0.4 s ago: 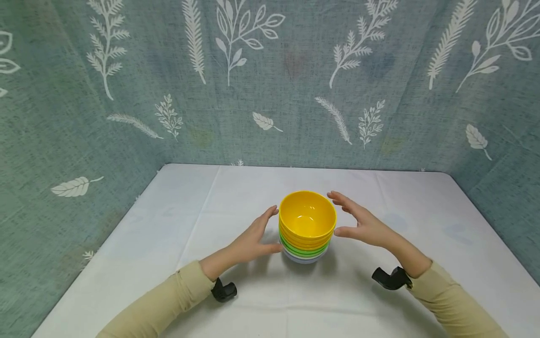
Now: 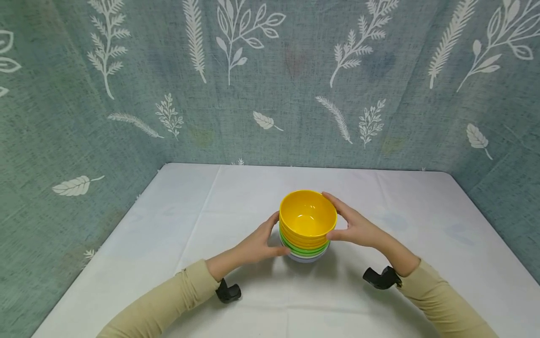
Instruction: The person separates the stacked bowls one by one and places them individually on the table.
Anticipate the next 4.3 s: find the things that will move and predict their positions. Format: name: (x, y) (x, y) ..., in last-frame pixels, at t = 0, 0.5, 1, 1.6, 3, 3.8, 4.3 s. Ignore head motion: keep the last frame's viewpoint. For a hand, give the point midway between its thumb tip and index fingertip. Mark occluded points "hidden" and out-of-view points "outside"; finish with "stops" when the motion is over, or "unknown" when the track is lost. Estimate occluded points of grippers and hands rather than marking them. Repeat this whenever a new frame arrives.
yellow plastic bowl: (308, 216) (308, 216) (308, 216) (312, 212) (383, 168) (412, 170) (417, 181)
right hand: (311, 211) (307, 211) (306, 213) (311, 208) (382, 169) (409, 171) (411, 178)

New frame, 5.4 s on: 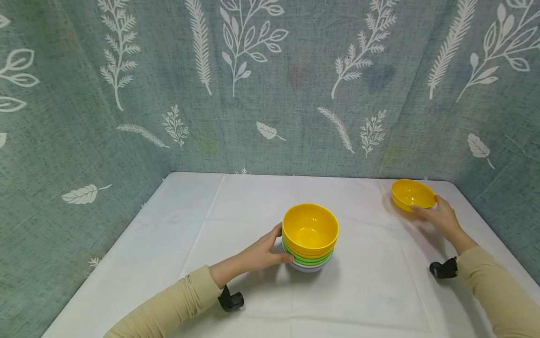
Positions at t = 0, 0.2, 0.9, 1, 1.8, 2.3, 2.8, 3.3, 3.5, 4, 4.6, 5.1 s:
yellow plastic bowl: (310, 228) (310, 228) (310, 228) (310, 228) (310, 228) (310, 228) (310, 229) (310, 228) (311, 228) (318, 214) (327, 189) (333, 182)

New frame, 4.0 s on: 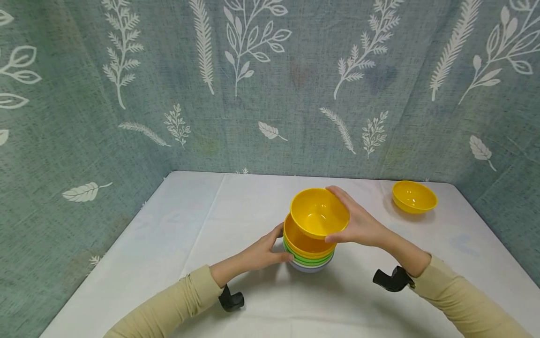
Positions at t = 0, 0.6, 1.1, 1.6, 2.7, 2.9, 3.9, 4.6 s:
yellow plastic bowl: (320, 214) (329, 189) (335, 182) (339, 184) (343, 194) stops
right hand: (315, 211) (323, 188) (331, 180) (333, 181) (339, 188) unknown

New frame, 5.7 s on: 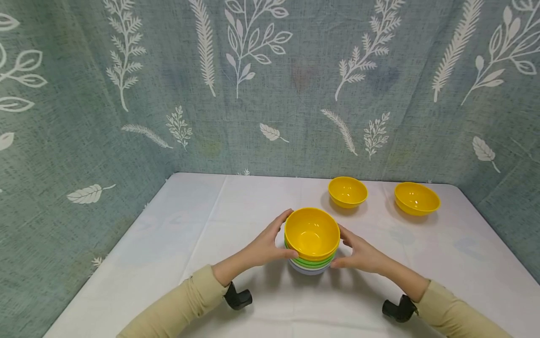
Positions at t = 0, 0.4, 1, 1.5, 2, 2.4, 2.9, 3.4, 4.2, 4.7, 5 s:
yellow plastic bowl: (312, 233) (312, 233) (313, 233) (309, 224) (297, 203) (281, 188) (272, 186) (264, 188) (261, 194) (261, 191) (261, 189)
left hand: (288, 228) (292, 228) (292, 229) (289, 220) (277, 200) (263, 188) (254, 184) (247, 186) (245, 191) stops

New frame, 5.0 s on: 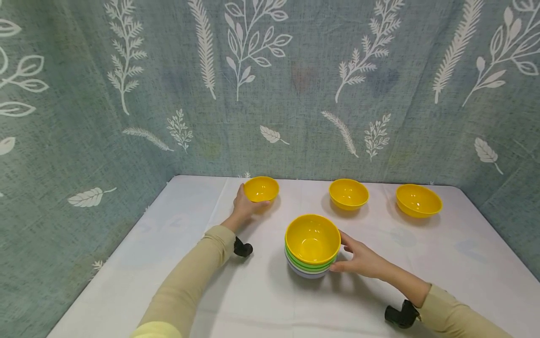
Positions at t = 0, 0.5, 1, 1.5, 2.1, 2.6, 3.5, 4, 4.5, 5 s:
yellow plastic bowl: (313, 240) (313, 240) (313, 240) (313, 240) (313, 240) (313, 241) (312, 240) (312, 238) (306, 229) (295, 214)
left hand: (245, 192) (245, 192) (241, 186) (263, 199) (284, 226) (294, 235) (296, 235) (295, 233) (289, 223) (277, 211)

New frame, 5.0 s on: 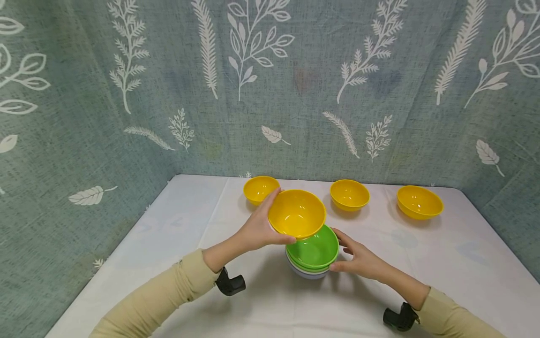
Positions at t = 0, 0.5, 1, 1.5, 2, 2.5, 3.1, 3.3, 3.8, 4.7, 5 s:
yellow plastic bowl: (297, 214) (283, 207) (262, 203) (240, 196) (224, 190) (215, 192) (210, 196) (206, 198) (203, 195) stops
left hand: (278, 211) (265, 204) (246, 200) (223, 193) (207, 188) (198, 189) (193, 193) (190, 194) (186, 194) (181, 194) (181, 193)

